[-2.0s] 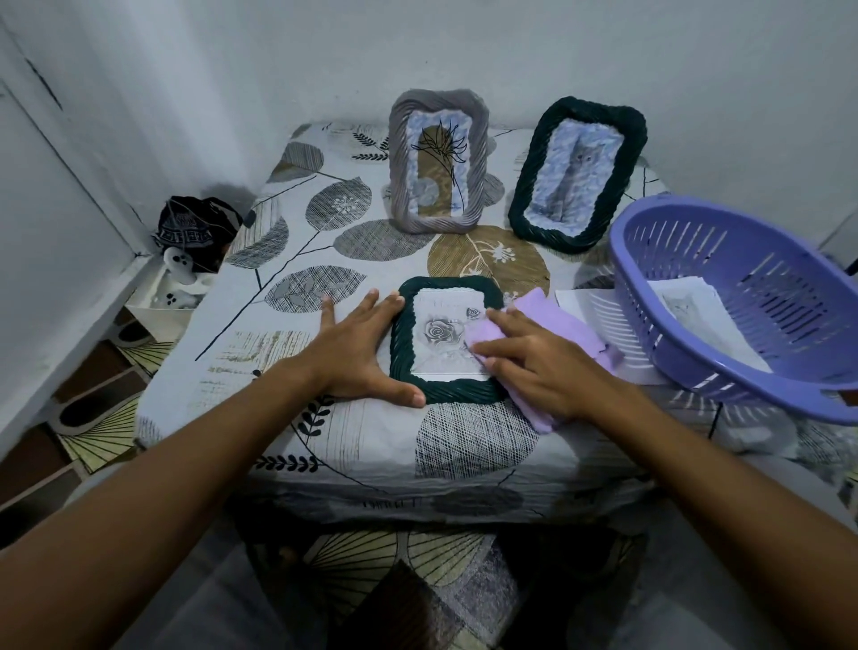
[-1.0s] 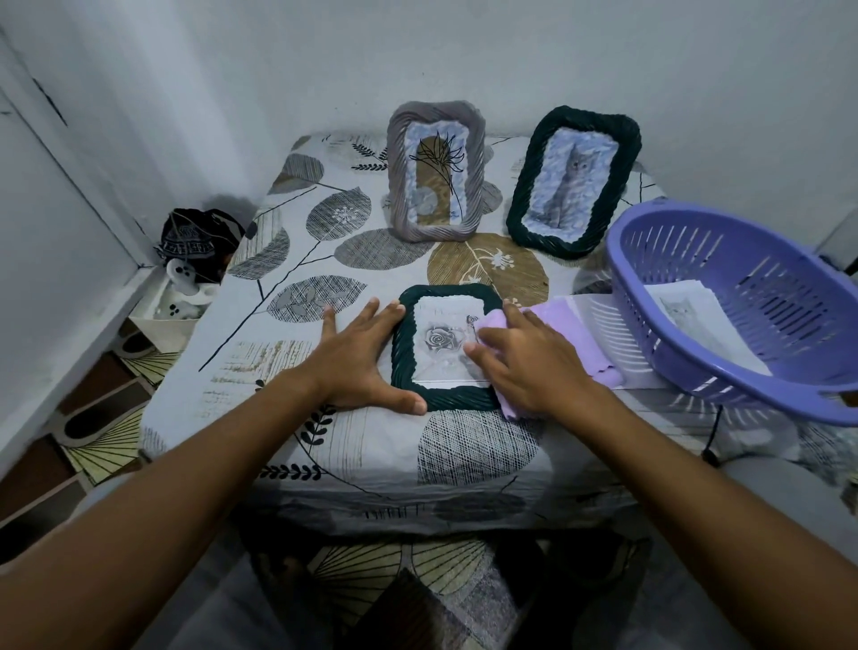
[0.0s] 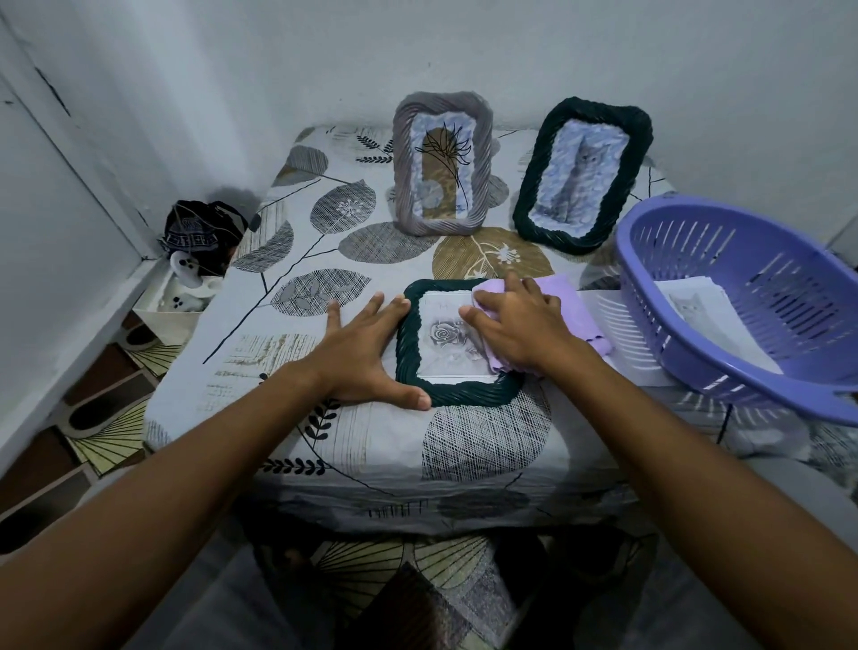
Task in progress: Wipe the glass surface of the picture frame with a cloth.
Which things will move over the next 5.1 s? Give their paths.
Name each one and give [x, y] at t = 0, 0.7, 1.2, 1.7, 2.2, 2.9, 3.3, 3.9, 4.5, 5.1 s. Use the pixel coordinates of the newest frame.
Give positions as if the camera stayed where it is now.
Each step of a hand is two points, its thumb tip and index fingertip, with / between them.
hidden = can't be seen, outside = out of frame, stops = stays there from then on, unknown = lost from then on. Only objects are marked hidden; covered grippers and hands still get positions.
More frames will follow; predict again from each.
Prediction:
lilac cloth: [550, 314] [522, 298] [494, 298] [529, 318] [512, 317] [482, 313] [487, 344] [528, 379] [534, 343] [537, 361]
right hand: [463, 305]/[474, 298] [446, 305]/[450, 271] [415, 311]/[427, 286] [462, 332]/[466, 305] [435, 332]/[451, 300] [401, 315]/[426, 281] [406, 364]/[418, 326] [468, 381]/[484, 355] [463, 348]/[473, 310] [466, 351]/[479, 315]

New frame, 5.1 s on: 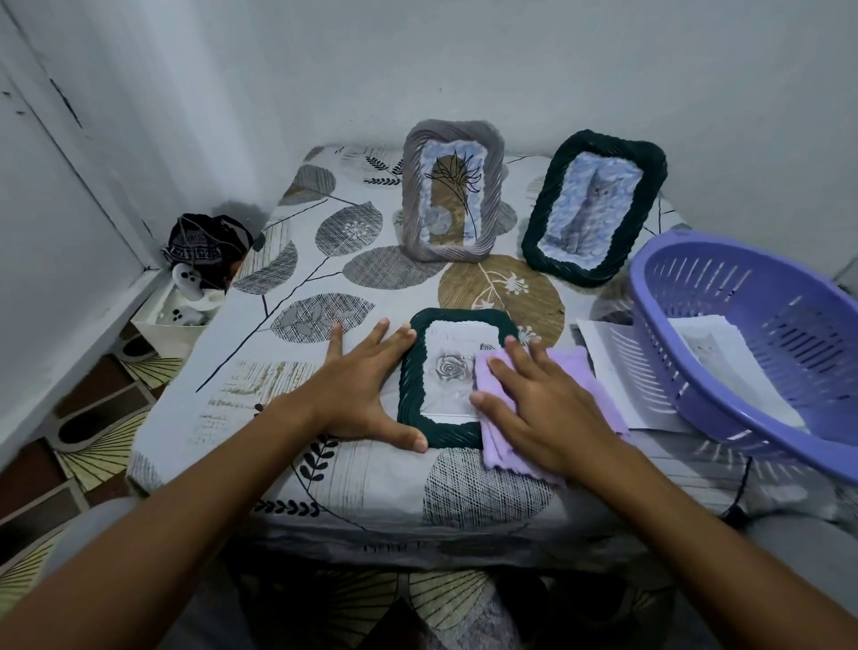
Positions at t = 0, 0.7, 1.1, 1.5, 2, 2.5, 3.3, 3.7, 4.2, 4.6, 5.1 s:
lilac cloth: [547, 402] [511, 352] [497, 348] [528, 361] [555, 417] [518, 409] [494, 352] [518, 398] [534, 374] [371, 309] [249, 359]
left hand: [426, 442]/[416, 324] [426, 443]/[416, 325] [427, 443]/[419, 328] [425, 445]/[414, 325] [428, 443]/[415, 324] [427, 442]/[414, 325] [426, 446]/[415, 325] [425, 447]/[414, 325] [434, 380]/[411, 307] [335, 302]/[358, 309] [226, 344]/[228, 332]
right hand: [473, 391]/[487, 348] [433, 338]/[454, 322] [412, 337]/[436, 319] [461, 347]/[486, 324] [479, 425]/[471, 414] [430, 437]/[435, 414] [411, 370]/[429, 326] [457, 442]/[466, 385] [525, 347]/[514, 352] [413, 292]/[401, 275] [293, 365]/[318, 353]

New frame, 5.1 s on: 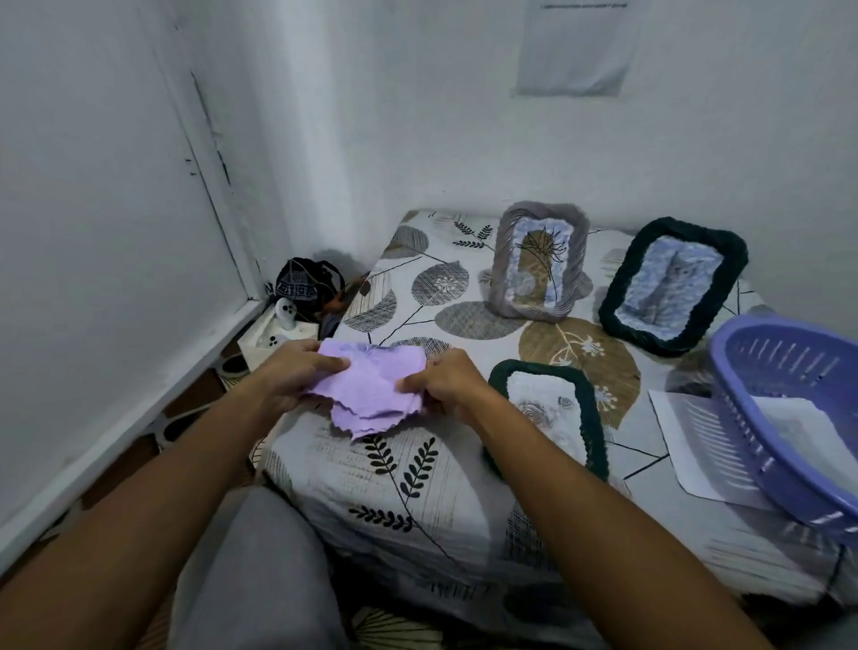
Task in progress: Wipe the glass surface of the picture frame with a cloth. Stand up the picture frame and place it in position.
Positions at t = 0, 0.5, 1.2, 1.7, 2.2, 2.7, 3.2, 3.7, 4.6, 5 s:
green picture frame with rose drawing: [547, 420] [547, 420] [556, 425] [565, 347] [549, 325] [511, 324] [419, 257] stops
left hand: [345, 371]/[345, 361] [358, 354]/[331, 347] [504, 362]/[505, 381] [494, 316]/[504, 324] [478, 293]/[506, 310] [455, 292]/[487, 302] [382, 236]/[414, 242] [384, 239]/[410, 245] [343, 201]/[350, 197] [499, 206]/[500, 206]
right hand: [397, 395]/[421, 387] [425, 360]/[453, 375] [607, 360]/[591, 399] [605, 345]/[615, 325] [594, 330]/[608, 308] [557, 322]/[564, 299] [466, 303]/[460, 282] [461, 314]/[454, 286] [499, 263]/[511, 247] [577, 245]/[593, 239]

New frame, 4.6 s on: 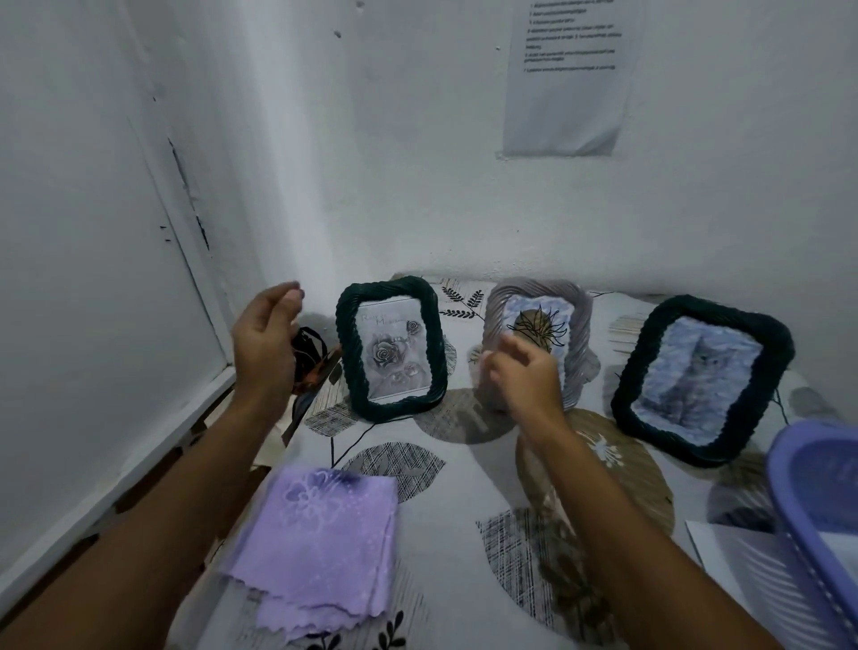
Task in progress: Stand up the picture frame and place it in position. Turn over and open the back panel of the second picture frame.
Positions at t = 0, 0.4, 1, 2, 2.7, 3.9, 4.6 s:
gray picture frame: [539, 342] [541, 345] [545, 350] [588, 522] [574, 609] [550, 623] [540, 602]
brown cardboard back panel: hidden hidden hidden [570, 454] [562, 575] [540, 598] [533, 587]
left hand: [290, 293]/[302, 285] [482, 290]/[485, 288] [481, 345]/[486, 334] [510, 451]/[506, 445] [480, 535]/[487, 533] [524, 589]/[467, 576] [500, 483]/[479, 486]
right hand: [486, 356]/[501, 333] [580, 332]/[599, 321] [589, 383]/[587, 364] [556, 536]/[549, 474] [643, 569]/[636, 567] [563, 582]/[624, 593] [578, 508]/[583, 502]

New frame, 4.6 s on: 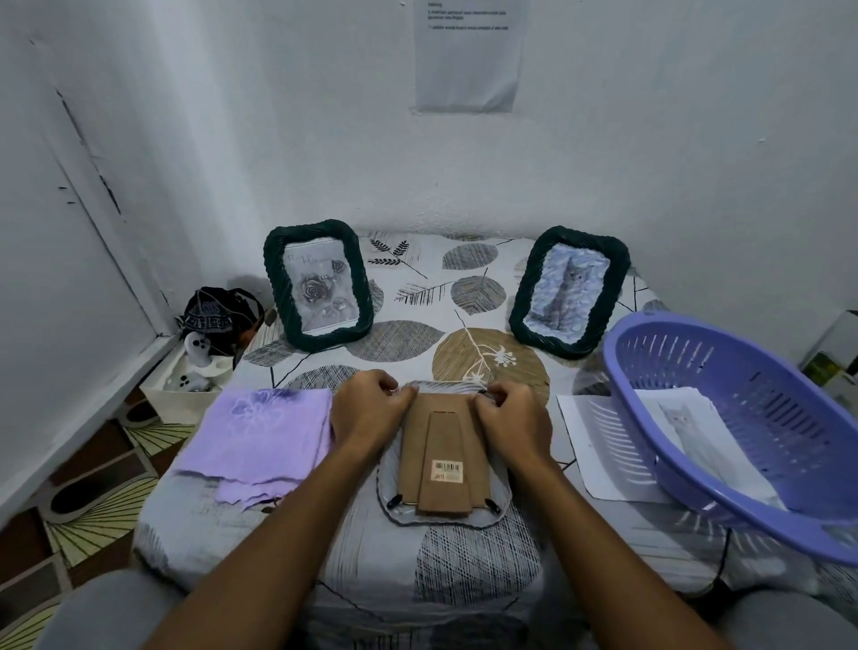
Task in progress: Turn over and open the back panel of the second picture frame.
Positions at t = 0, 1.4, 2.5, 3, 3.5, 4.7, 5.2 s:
gray picture frame: [444, 453] [444, 459] [442, 466] [442, 465] [415, 460] [399, 471] [402, 473]
brown cardboard back panel: [444, 453] [445, 453] [443, 452] [444, 453] [420, 449] [411, 446] [417, 441]
left hand: [415, 379]/[399, 386] [404, 449]/[393, 453] [392, 480]/[377, 458] [378, 437]/[383, 443] [350, 434]/[358, 432] [365, 404]/[373, 403] [377, 412]/[384, 417]
right hand: [476, 392]/[482, 390] [494, 465]/[514, 484] [504, 481]/[503, 475] [513, 444]/[500, 448] [487, 449]/[475, 441] [425, 438]/[418, 420] [440, 432]/[430, 415]

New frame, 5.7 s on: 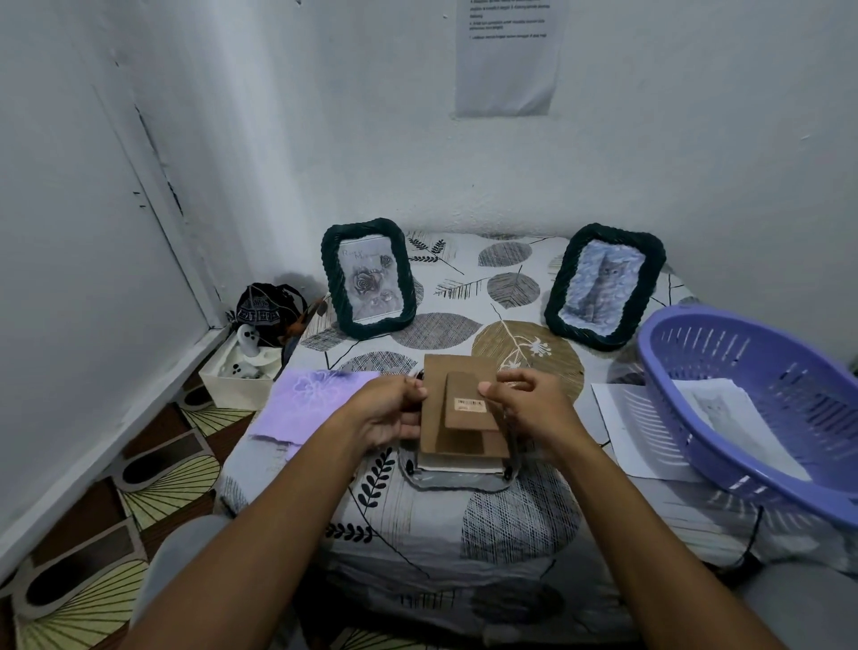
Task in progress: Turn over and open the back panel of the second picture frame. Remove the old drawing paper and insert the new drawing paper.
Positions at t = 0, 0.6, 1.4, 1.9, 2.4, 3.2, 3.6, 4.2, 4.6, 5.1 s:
brown cardboard back panel: [464, 406] [504, 395] [562, 426] [551, 433] [556, 438] stops
drawing paper with flower print: [460, 464] [460, 464] [460, 464] [460, 464] [460, 464] [456, 416] [475, 392] [585, 391] [657, 417] [676, 431]
purple plastic basket: [757, 409] [757, 409] [757, 409] [757, 409] [757, 409] [757, 409] [757, 409] [790, 411] [801, 408] [791, 411]
left hand: [424, 398]/[428, 390] [456, 382]/[458, 391] [514, 492]/[523, 416] [510, 493]/[523, 414] [471, 457]/[462, 397] [469, 456]/[466, 402] [451, 369]/[431, 350] [542, 383]/[536, 375] [610, 408]/[606, 402] [632, 413]/[624, 413]
right hand: [483, 382]/[492, 380] [520, 400]/[524, 368] [581, 415]/[566, 401] [577, 422]/[578, 424] [519, 413]/[503, 407] [476, 406]/[487, 402] [504, 391]/[505, 380] [636, 382]/[646, 351] [653, 374]/[656, 331] [643, 378]/[648, 336]

